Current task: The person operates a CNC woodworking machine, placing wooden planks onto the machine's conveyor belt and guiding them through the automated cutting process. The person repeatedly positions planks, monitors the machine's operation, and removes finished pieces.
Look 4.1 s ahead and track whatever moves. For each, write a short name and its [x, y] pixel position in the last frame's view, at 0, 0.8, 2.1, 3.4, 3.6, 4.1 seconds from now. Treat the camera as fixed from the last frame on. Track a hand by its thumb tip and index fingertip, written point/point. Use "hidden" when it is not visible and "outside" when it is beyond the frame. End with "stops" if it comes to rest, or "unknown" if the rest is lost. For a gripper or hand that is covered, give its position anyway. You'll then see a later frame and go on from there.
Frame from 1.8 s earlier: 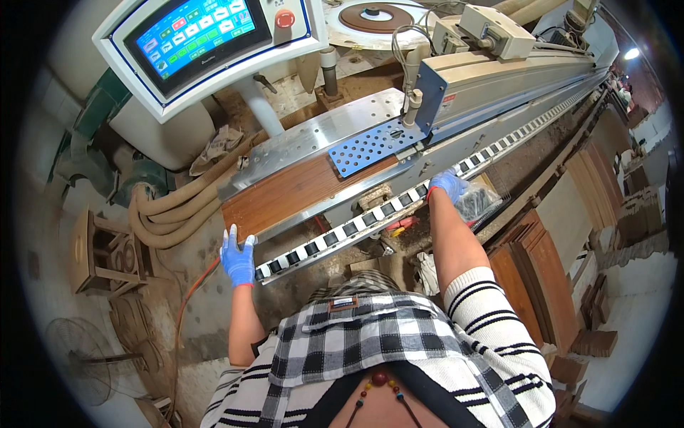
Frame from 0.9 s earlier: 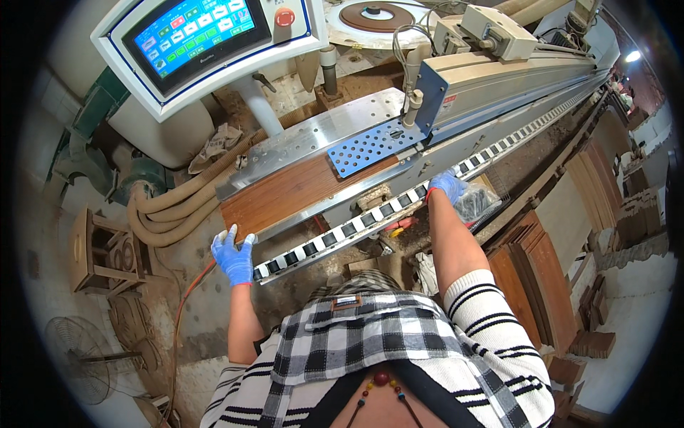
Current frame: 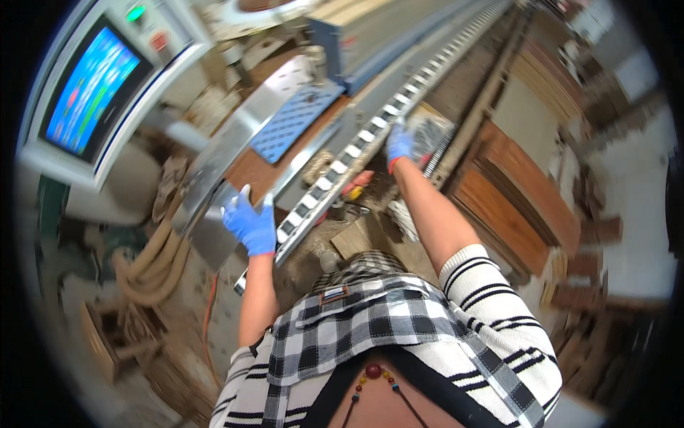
brown wood-grain plank: [286, 148] [328, 104] hidden hidden hidden hidden
stack of brown wooden planks: [500, 217] [501, 219] [446, 255] [207, 157] stops
left hand: [269, 196]/[249, 187] [457, 177]/[450, 181] [374, 238]/[368, 224] [133, 223]/[154, 215] [135, 225]/[142, 218] [161, 313]/[160, 299]
right hand: [394, 121]/[404, 125] [544, 269]/[535, 270] [534, 246]/[514, 241] [248, 55]/[253, 71] [266, 68]/[275, 66] [267, 149]/[262, 134]

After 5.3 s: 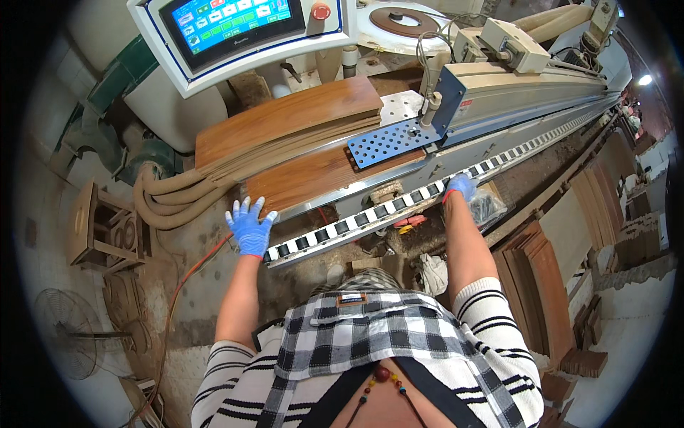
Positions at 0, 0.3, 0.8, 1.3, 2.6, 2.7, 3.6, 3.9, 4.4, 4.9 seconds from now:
brown wood-grain plank: [331, 172] [348, 162] [394, 137] [394, 137] hidden hidden hidden hidden hidden hidden
brown wood-grain plank: [289, 120] [289, 120] [283, 118] [283, 120] [313, 179] [312, 177] [312, 179] [312, 179] [327, 173] [338, 168]
left hand: [274, 215]/[260, 200] [304, 203]/[290, 188] [292, 139]/[278, 101] [285, 145]/[276, 98] [318, 204]/[301, 178] [293, 213]/[272, 189] [259, 223]/[240, 208] [260, 223]/[240, 209] [277, 216]/[259, 203] [291, 211]/[276, 197]

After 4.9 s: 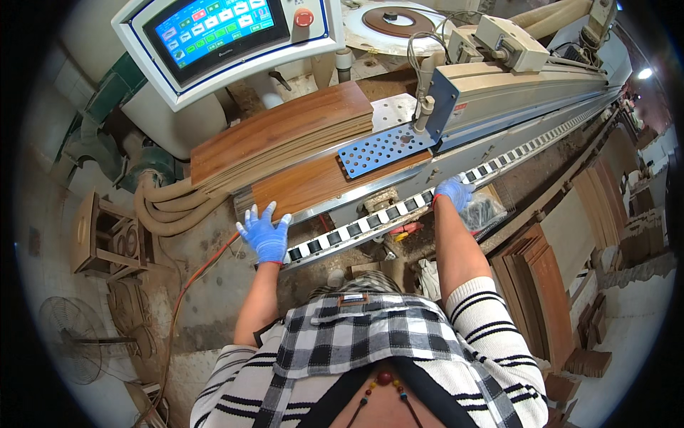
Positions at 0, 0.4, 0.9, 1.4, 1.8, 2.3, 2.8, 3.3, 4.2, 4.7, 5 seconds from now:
brown wood-grain plank: [337, 174] [366, 169] [403, 167] [403, 167] hidden hidden hidden hidden hidden hidden hidden
brown wood-grain plank: [280, 127] [280, 127] [280, 127] [257, 175] [284, 224] [310, 189] [309, 185] [309, 187] [316, 184] [330, 179] [347, 172]
left hand: [288, 219]/[273, 205] [322, 198]/[309, 182] [283, 155]/[275, 108] [250, 222]/[234, 165] [285, 257]/[277, 211] [325, 202]/[313, 179] [264, 229]/[241, 213] [263, 229]/[241, 215] [268, 226]/[245, 213] [287, 218]/[265, 204] [318, 206]/[296, 191]

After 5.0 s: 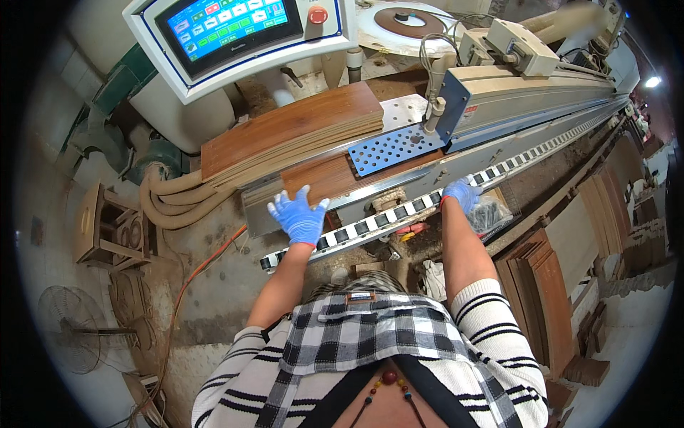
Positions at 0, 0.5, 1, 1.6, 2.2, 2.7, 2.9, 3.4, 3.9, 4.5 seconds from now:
brown wood-grain plank: [358, 170] [399, 155] [399, 155] hidden hidden hidden hidden hidden hidden hidden
brown wood-grain plank: [291, 124] [290, 122] [278, 139] [297, 218] [318, 186] [315, 185] [316, 183] [318, 182] [322, 183] [325, 180]
left hand: [326, 203]/[305, 187] [294, 150]/[280, 107] [286, 164]/[271, 113] [299, 250]/[289, 205] [317, 211]/[302, 186] [273, 230]/[254, 211] [274, 224]/[255, 208] [269, 226]/[248, 209] stops

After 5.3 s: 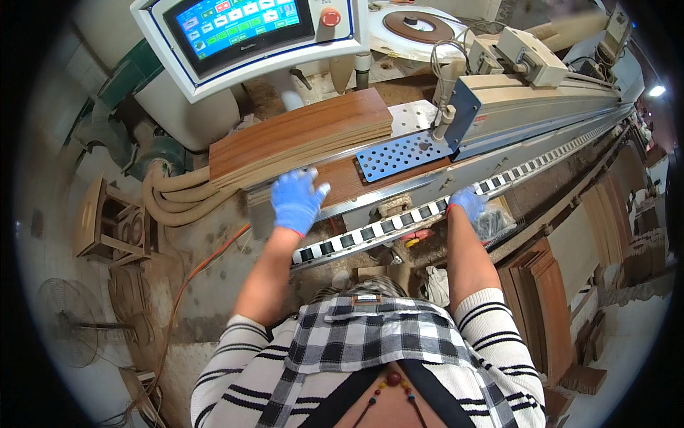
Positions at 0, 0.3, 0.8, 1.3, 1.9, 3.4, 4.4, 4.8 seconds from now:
brown wood-grain plank: [376, 174] [411, 164] [411, 164] hidden hidden hidden hidden hidden
brown wood-grain plank: [299, 126] [297, 127] [284, 152] [296, 221] [326, 187] hidden [351, 177] [379, 173]
left hand: [327, 190]/[312, 175] [299, 159]/[288, 112] [278, 187]/[266, 133] [293, 258]/[286, 212] [331, 211]/[316, 185] unknown

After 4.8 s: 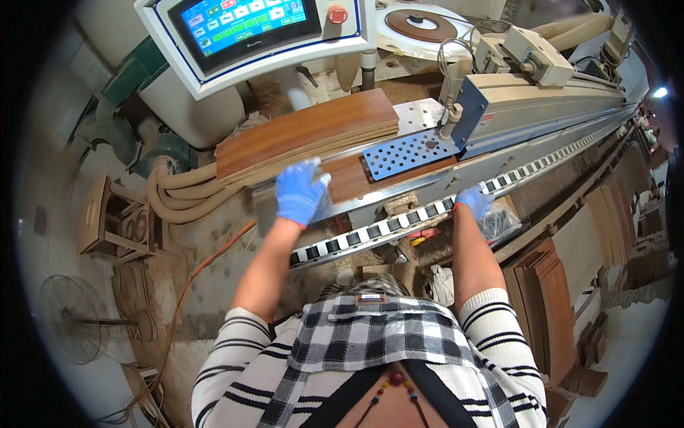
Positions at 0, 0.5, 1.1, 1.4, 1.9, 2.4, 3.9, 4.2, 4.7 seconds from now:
brown wood-grain plank: [385, 171] [427, 170] hidden hidden hidden hidden hidden hidden hidden
brown wood-grain plank: [306, 125] [306, 131] [277, 220] [316, 208] [326, 185] [329, 185] [327, 186] [342, 180] [375, 171]
left hand: [329, 180]/[316, 161] [307, 159]/[301, 109] [269, 263]/[256, 209] [313, 236]/[309, 203] [340, 204]/[332, 178] [280, 226]/[256, 203] [269, 228]/[254, 211] [286, 222]/[272, 206] [335, 203]/[321, 186]

